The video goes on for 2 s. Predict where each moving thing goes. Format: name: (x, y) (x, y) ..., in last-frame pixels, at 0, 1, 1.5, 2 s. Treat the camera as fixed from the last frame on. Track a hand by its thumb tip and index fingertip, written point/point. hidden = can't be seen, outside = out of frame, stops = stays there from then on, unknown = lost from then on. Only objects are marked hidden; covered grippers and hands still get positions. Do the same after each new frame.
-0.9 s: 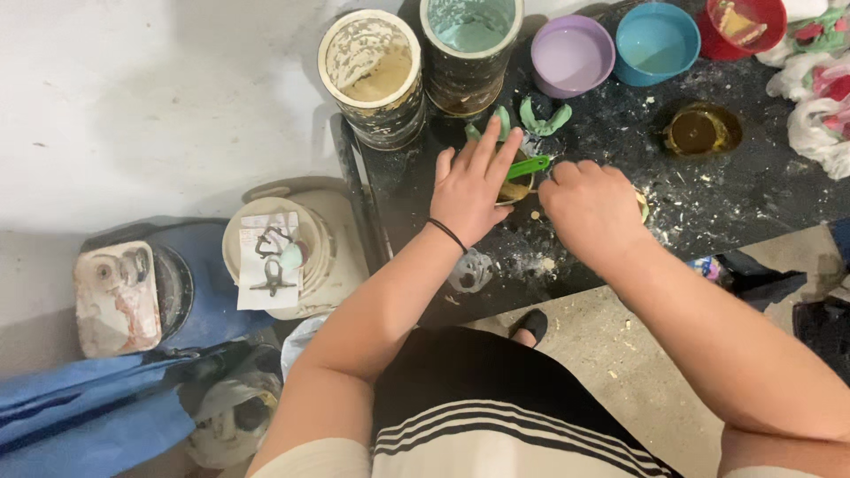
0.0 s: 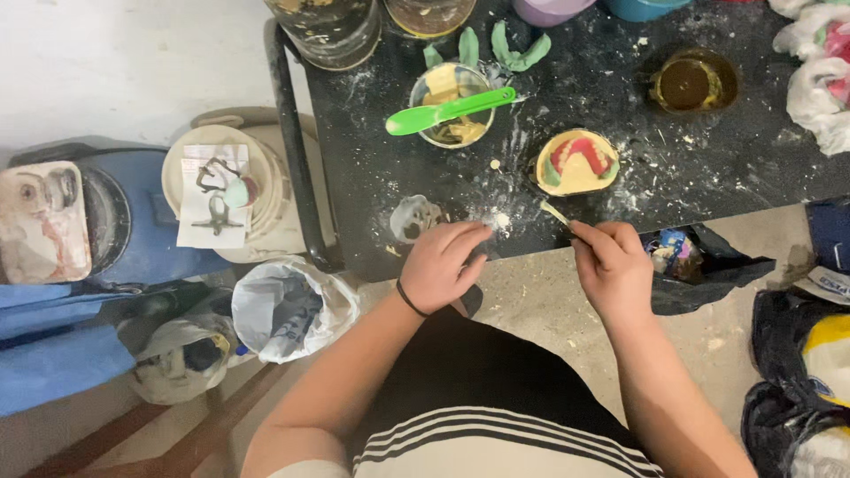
small thin metal sculpting spatula: (559, 216) (561, 194) (561, 194) (571, 194)
left hand: (486, 255)/(494, 229) (485, 257)/(492, 243) stops
right hand: (580, 241)/(575, 226) (593, 209)/(574, 204) (595, 210)/(573, 203) (607, 203)/(586, 205)

